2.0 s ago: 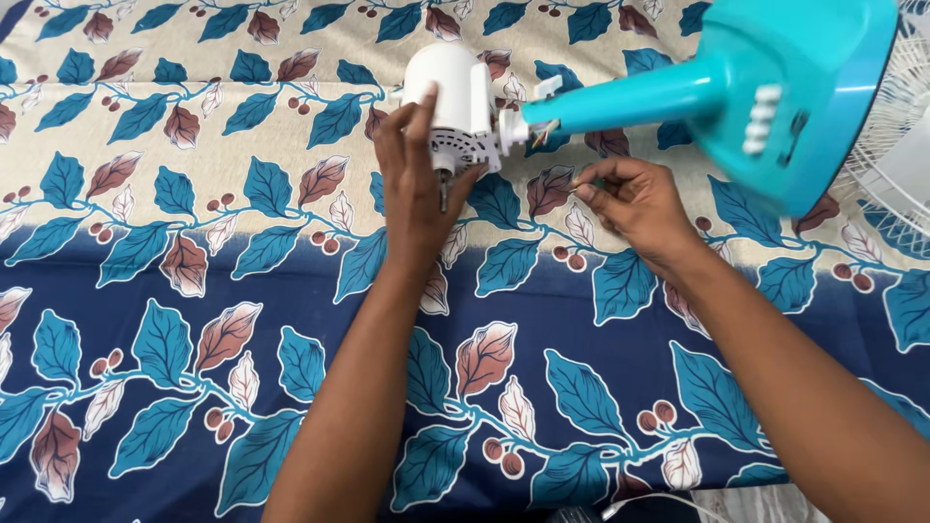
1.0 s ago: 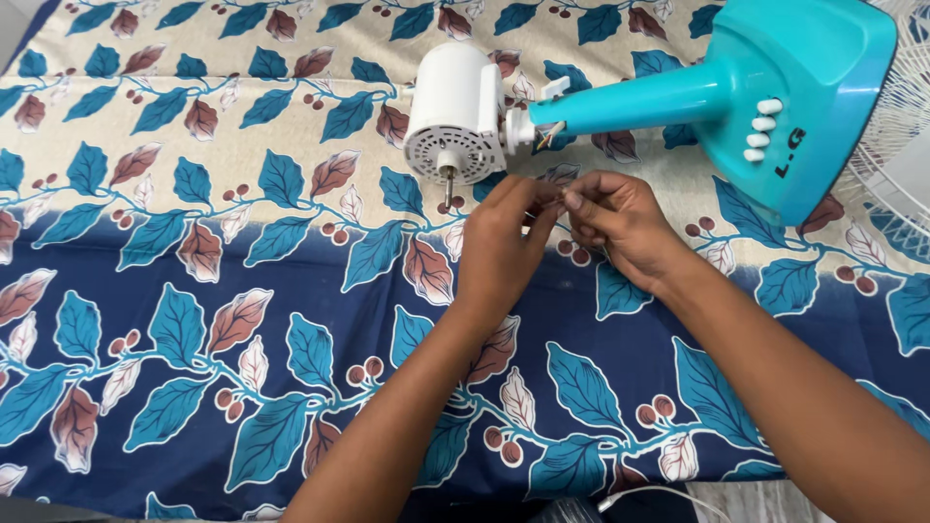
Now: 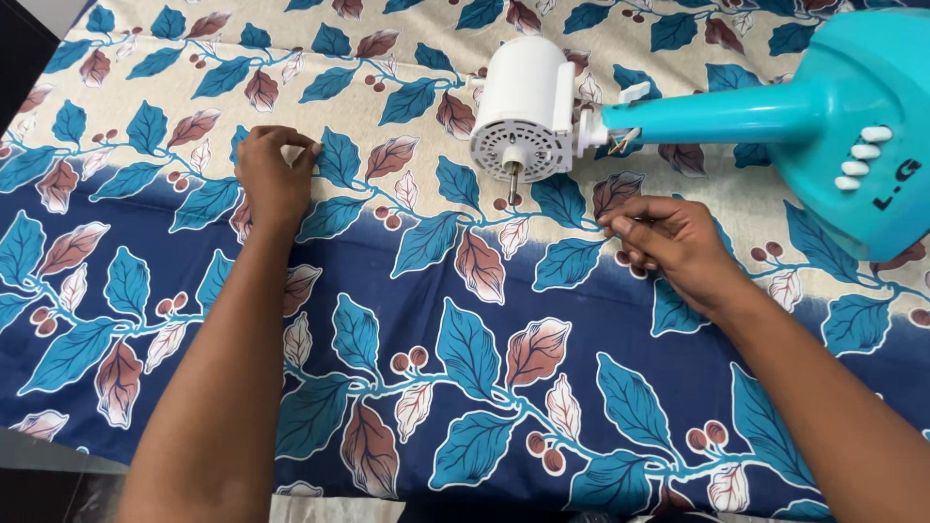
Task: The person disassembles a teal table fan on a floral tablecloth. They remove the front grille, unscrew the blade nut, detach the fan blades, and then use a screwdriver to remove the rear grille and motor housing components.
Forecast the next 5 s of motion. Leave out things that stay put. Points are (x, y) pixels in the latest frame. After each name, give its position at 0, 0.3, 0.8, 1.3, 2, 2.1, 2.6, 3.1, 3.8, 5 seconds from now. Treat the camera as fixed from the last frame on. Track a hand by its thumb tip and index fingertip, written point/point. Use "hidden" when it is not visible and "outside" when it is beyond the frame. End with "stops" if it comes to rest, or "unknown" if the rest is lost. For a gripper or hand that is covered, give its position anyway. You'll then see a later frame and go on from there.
teal table fan with white motor housing: (727, 115) (727, 115) (732, 117) (726, 83) (702, 65) (688, 77) stops
green-handled screwdriver: hidden hidden (673, 95) (644, 54) (703, 70) (683, 141) (638, 164) (617, 175) (618, 171) (608, 174)
small metal screw: (370, 148) (352, 151) (327, 156) stops
left hand: (315, 153)/(310, 146) (317, 149)/(301, 120) (489, 171)/(514, 80) (500, 177)/(478, 70) (542, 181)/(500, 86) (542, 181)/(498, 85) (538, 173)/(507, 91) (542, 178)/(520, 94) stops
right hand: (619, 226)/(606, 225) (627, 222)/(614, 216) (666, 143)/(652, 96) (649, 127)/(637, 80) (660, 95)/(693, 34) (697, 102)/(666, 105) (643, 165)/(638, 154) (611, 180)/(615, 162) (612, 177)/(613, 163) (609, 189)/(598, 173)

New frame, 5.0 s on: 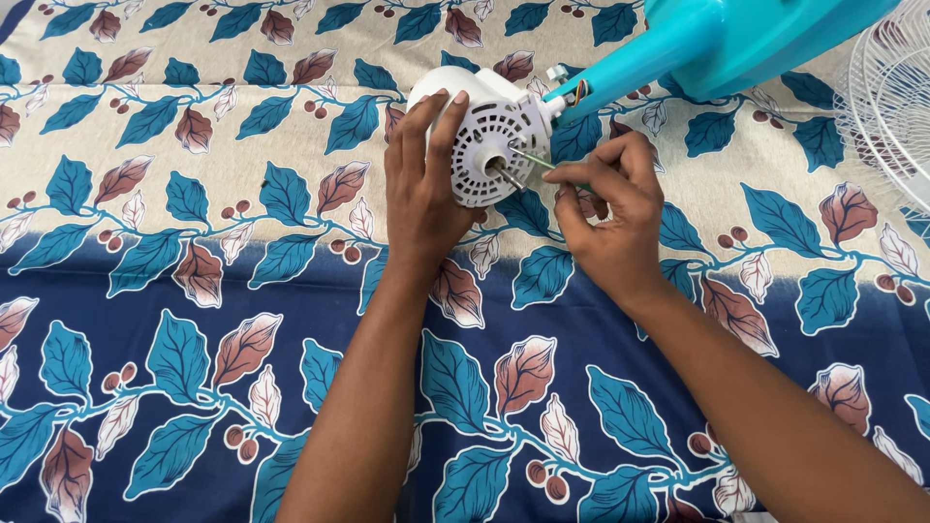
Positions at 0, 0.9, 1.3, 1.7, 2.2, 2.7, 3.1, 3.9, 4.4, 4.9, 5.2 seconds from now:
green-handled screwdriver: (561, 173) (565, 180) (564, 178) (565, 178) (560, 184) (558, 181) (566, 179) (561, 161) (524, 148) (560, 154) (571, 177)
right hand: (564, 188)/(550, 174) (554, 182)/(557, 167) (555, 185)/(550, 169) (554, 179)/(558, 162) (547, 186)/(549, 168) (548, 188)/(549, 169) (555, 181)/(557, 170) (557, 175)/(556, 178) (508, 161)/(513, 140) (555, 172)/(566, 152) (569, 185)/(571, 170)

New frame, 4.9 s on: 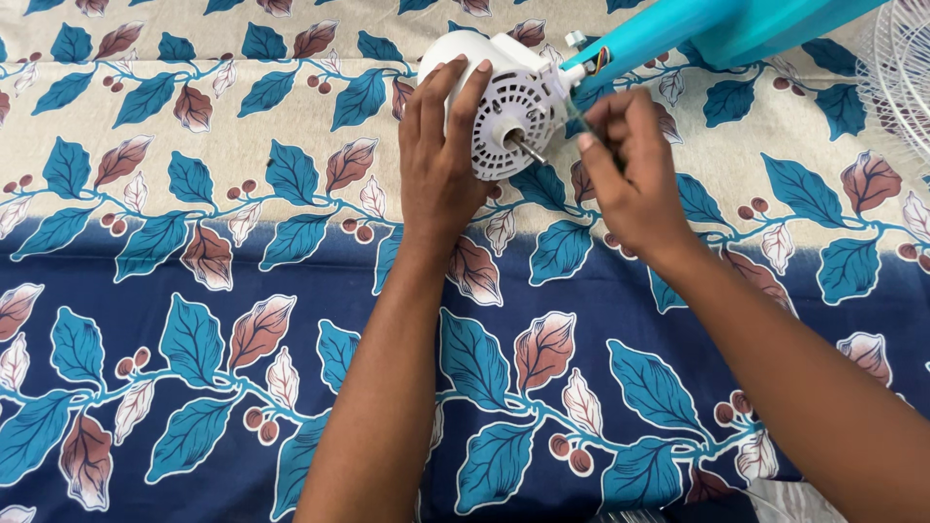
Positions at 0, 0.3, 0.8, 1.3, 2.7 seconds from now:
green-handled screwdriver: (584, 125) (594, 149) (597, 159) stops
left hand: (511, 149)/(482, 67) (510, 148)/(490, 66) (517, 157)/(502, 76) stops
right hand: (579, 143)/(590, 123) (592, 158)/(594, 142) (594, 162)/(593, 147) stops

